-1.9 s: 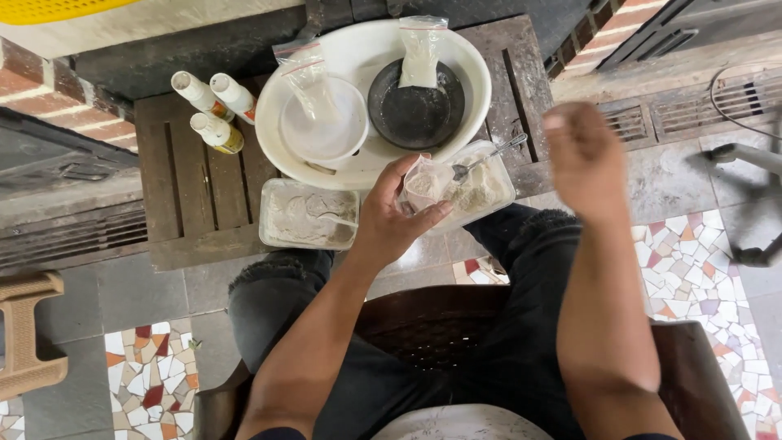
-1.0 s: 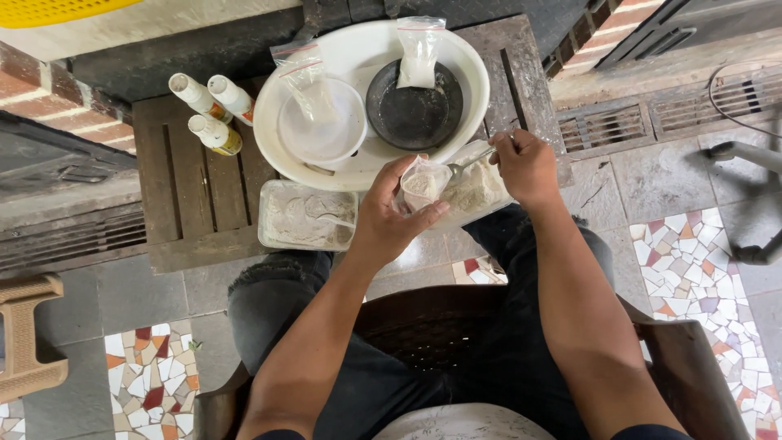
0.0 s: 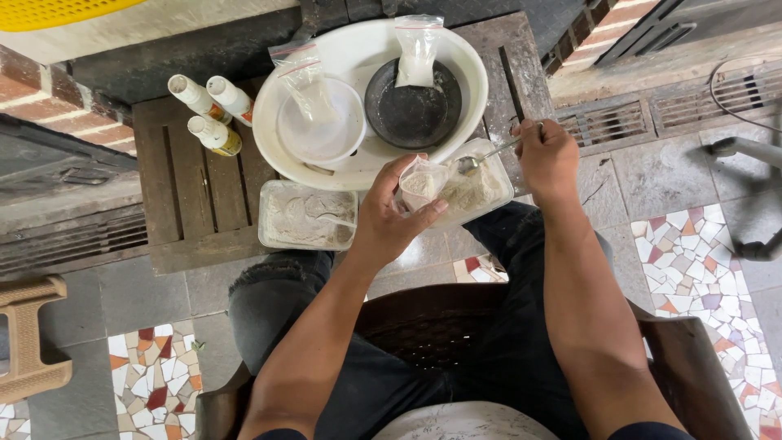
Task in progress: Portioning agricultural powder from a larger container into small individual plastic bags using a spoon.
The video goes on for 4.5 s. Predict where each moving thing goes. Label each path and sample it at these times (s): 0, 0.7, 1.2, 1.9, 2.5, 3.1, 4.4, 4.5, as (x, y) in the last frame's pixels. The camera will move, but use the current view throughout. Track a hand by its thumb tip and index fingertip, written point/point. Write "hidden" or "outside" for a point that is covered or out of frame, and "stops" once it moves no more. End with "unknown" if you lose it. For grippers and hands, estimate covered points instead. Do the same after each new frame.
small open clear plastic bag of powder: (420, 183) (435, 188) (437, 193) (422, 183) (421, 181) (422, 183) (438, 191) (438, 192)
long metal spoon: (499, 150) (541, 155) (482, 170) (524, 145) (497, 151) (496, 147) (522, 161) (509, 166)
left hand: (445, 211)/(420, 162) (454, 209)/(430, 163) (457, 214)/(434, 168) (443, 204)/(413, 158) (440, 206)/(411, 159) (443, 209)/(414, 162) (457, 215)/(434, 171) (457, 215)/(433, 172)
right hand: (533, 125)/(514, 139) (614, 108)/(585, 139) (523, 139)/(507, 161) (584, 115)/(562, 127) (530, 121)/(528, 135) (531, 122)/(524, 136) (585, 122)/(562, 145) (572, 130)/(545, 149)

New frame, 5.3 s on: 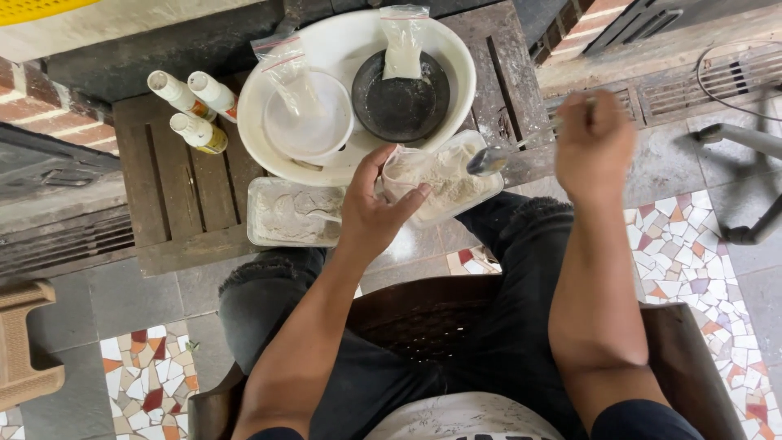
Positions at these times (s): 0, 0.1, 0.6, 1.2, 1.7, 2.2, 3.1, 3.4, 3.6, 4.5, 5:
small open clear plastic bag of powder: (406, 174) (408, 176) (413, 177) (413, 178) (414, 179) (414, 179) (427, 185) (425, 186) (425, 186) (406, 174) (407, 176)
long metal spoon: (524, 143) (509, 157) (500, 152) (491, 144) (487, 137) (489, 134) (519, 148) (483, 163) (456, 178) (481, 157) (477, 154)
left hand: (430, 194)/(398, 151) (431, 194)/(399, 151) (434, 199)/(404, 153) (434, 201)/(404, 155) (433, 201)/(404, 157) (433, 201)/(404, 157) (445, 206)/(425, 164) (445, 207)/(423, 164) (445, 206)/(422, 163) (430, 194)/(398, 149) (429, 197)/(398, 151)
right hand: (578, 102)/(559, 119) (543, 118)/(537, 132) (528, 119)/(531, 135) (519, 115)/(521, 131) (517, 110)/(516, 127) (519, 111)/(512, 129) (583, 101)/(564, 130) (526, 139)/(510, 154) (480, 183)/(476, 187) (511, 127)/(510, 140) (502, 127)/(504, 142)

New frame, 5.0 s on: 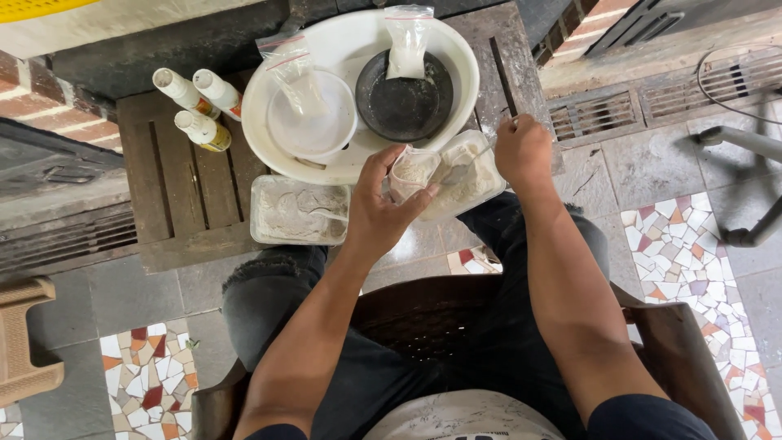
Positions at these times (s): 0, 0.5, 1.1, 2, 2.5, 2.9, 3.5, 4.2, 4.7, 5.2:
small open clear plastic bag of powder: (412, 174) (414, 173) (415, 173) (416, 175) (427, 178) (429, 185) (418, 175) (407, 170) stops
long metal spoon: (480, 153) (477, 145) (478, 142) (491, 141) (547, 141) (507, 155) (538, 143) (469, 154) stops
left hand: (434, 194)/(403, 149) (435, 194)/(406, 150) (436, 194)/(406, 149) (437, 196)/(408, 150) (442, 197)/(419, 154) (451, 205)/(428, 159) (438, 193)/(411, 150) (430, 192)/(399, 147) stops
right hand: (505, 126)/(507, 141) (506, 119)/(503, 134) (507, 120)/(500, 133) (520, 115)/(507, 131) (613, 96)/(591, 124) (569, 118)/(544, 141) (616, 130)/(584, 141) (483, 139)/(479, 156) (484, 136)/(479, 154) (491, 133)/(480, 146)

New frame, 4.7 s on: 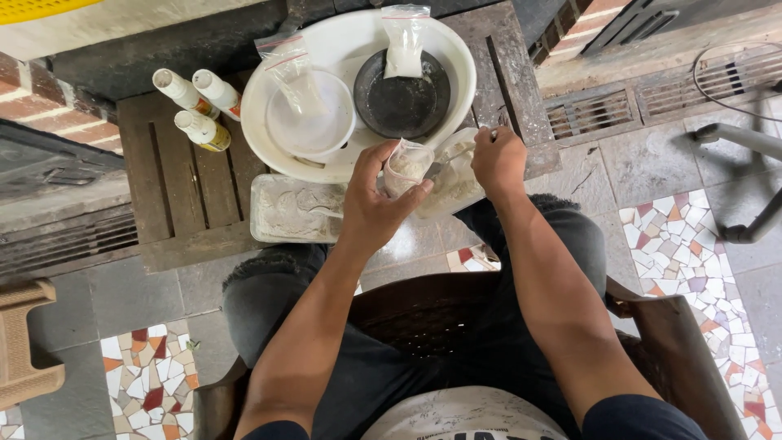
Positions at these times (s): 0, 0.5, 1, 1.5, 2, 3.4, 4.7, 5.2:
small open clear plastic bag of powder: (407, 167) (409, 168) (410, 169) (428, 178) (433, 184) (420, 178) (420, 177) (431, 181)
long metal spoon: (467, 150) (468, 148) (472, 147) (524, 136) (522, 151) (499, 148) (496, 133) (535, 133)
left hand: (431, 188)/(399, 144) (432, 190)/(400, 146) (432, 190)/(402, 146) (447, 200)/(424, 155) (452, 206)/(434, 163) (441, 194)/(415, 153) (441, 195)/(414, 154) (446, 201)/(427, 160)
right hand: (482, 133)/(478, 152) (489, 131)/(478, 143) (502, 124)/(491, 139) (575, 103)/(551, 118) (585, 104)/(569, 135) (535, 123)/(532, 143) (535, 112)/(521, 127) (599, 99)/(574, 118)

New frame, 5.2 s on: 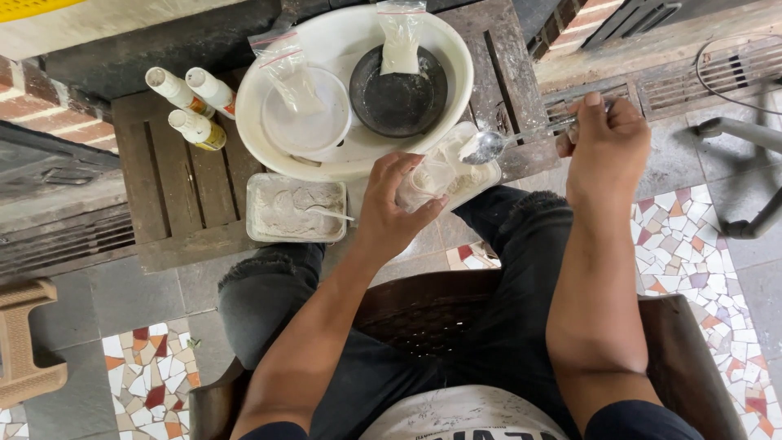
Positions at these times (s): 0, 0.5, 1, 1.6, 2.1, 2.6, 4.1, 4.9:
small open clear plastic bag of powder: (425, 182) (425, 186) (414, 178) (416, 180) (417, 181) (415, 180) (400, 169) (406, 174)
long metal spoon: (532, 132) (456, 177) (518, 131) (479, 139) (479, 139) (477, 136) (475, 137) (471, 140)
left hand: (441, 203)/(422, 160) (446, 202)/(427, 166) (428, 197)/(408, 155) (432, 202)/(410, 157) (433, 202)/(410, 157) (434, 202)/(413, 156) (424, 189)/(395, 146) (431, 193)/(400, 148)
right hand: (596, 98)/(571, 117) (485, 160)/(487, 175) (591, 94)/(566, 111) (515, 114)/(508, 131) (510, 113)/(507, 133) (510, 112)/(502, 131) (507, 114)/(493, 128) (496, 118)/(485, 133)

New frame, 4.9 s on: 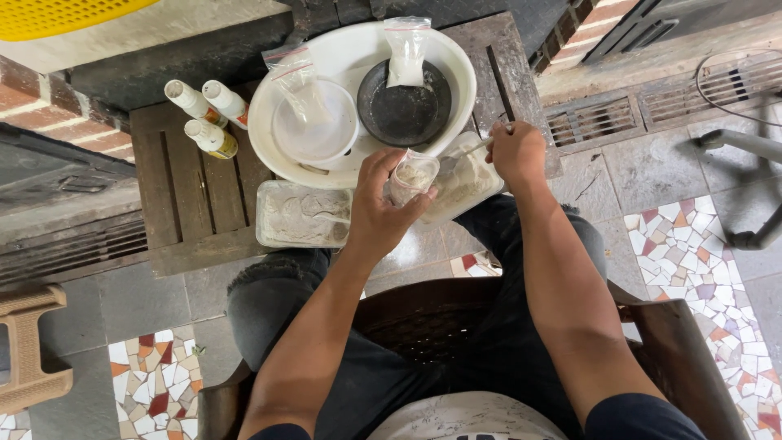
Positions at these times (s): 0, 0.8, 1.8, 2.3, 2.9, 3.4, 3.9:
small open clear plastic bag of powder: (412, 178) (419, 181) (431, 190) (416, 180) stops
long metal spoon: (474, 148) (493, 149) (462, 178) (529, 144) (486, 158) (486, 153) (485, 146)
left hand: (435, 197)/(406, 154) (439, 200)/(413, 159) (448, 209)/(431, 170) (438, 195)/(411, 158) stops
right hand: (498, 127)/(488, 141) (529, 121)/(514, 137) (489, 161)/(489, 177) (589, 104)/(565, 122) (517, 130)/(515, 146) (515, 127)/(511, 143) (515, 122)/(507, 139)

